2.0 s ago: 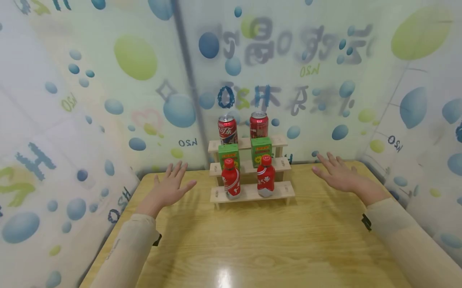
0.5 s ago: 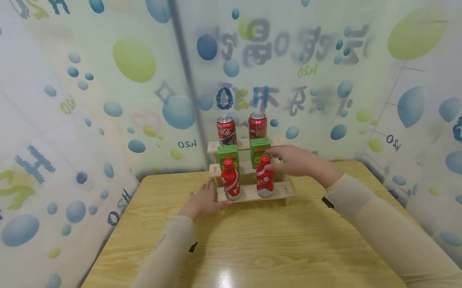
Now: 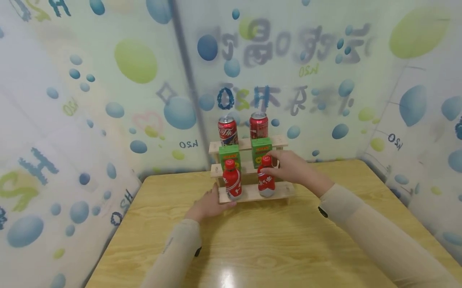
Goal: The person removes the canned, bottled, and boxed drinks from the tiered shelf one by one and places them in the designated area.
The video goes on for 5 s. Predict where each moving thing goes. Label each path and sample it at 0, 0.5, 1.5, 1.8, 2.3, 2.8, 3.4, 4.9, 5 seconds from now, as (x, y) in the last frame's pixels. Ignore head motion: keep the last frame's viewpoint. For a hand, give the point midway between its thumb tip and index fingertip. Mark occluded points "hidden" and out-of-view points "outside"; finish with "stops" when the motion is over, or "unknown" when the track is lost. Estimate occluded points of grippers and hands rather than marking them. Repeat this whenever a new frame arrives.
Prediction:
small red drink bottle: (266, 178) (273, 177) (305, 161) (306, 158) (305, 163) (304, 164) (304, 164) (302, 168) (302, 168)
right hand: (260, 167) (268, 165) (302, 146) (302, 145) (302, 149) (302, 150) (304, 146) (262, 140) (262, 139)

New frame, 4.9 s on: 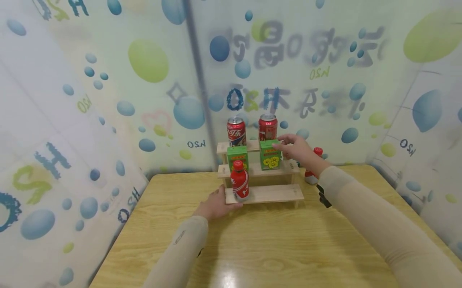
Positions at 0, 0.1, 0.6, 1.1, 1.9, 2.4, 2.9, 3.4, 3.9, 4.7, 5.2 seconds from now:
green drink carton: (271, 155) (271, 155) (270, 155) (270, 155) (271, 155) (271, 155) (272, 156) (279, 160) (302, 165) (347, 145) (344, 152)
right hand: (270, 141) (270, 141) (271, 142) (270, 143) (270, 143) (270, 143) (271, 145) (281, 148) (307, 154) (355, 134) (350, 141)

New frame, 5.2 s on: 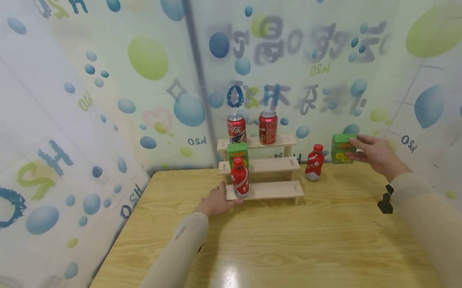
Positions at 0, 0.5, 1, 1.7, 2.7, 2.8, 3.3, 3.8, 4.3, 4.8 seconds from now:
green drink carton: (344, 149) (346, 163) (348, 169) (342, 167) (337, 166) stops
right hand: (350, 138) (351, 154) (348, 159) (345, 159) (345, 158) (347, 156) (355, 132) (326, 108) (282, 109) (267, 123)

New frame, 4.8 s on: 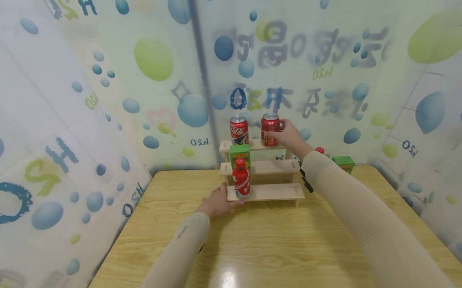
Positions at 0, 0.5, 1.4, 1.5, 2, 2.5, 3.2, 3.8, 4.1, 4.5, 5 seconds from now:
red cola can: (270, 130) (270, 130) (293, 124) (297, 123) (327, 124) (360, 131) (373, 158) (372, 166) stops
right hand: (269, 125) (267, 129) (289, 122) (294, 120) (325, 121) (359, 128) (374, 158) (372, 167) (373, 168) (373, 166) (378, 156)

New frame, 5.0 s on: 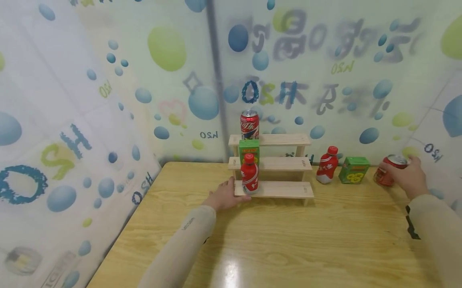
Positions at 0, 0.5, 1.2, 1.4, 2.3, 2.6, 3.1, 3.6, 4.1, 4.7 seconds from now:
small red drink bottle: (249, 174) (249, 174) (249, 174) (249, 174) (249, 174) (248, 174) (248, 173) (251, 176) (272, 182) (324, 181)
right hand: (396, 159) (376, 127) (281, 135) (259, 151) (242, 169) (242, 169) (242, 169) (244, 172) (267, 176) (322, 175)

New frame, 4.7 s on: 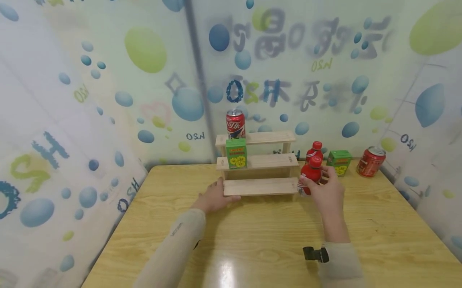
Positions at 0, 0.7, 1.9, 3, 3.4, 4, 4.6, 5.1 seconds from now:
small red drink bottle: (310, 176) (324, 181) stops
right hand: (308, 170) (324, 173) (322, 172) (323, 171) (325, 165) (269, 137) (232, 143) (232, 146)

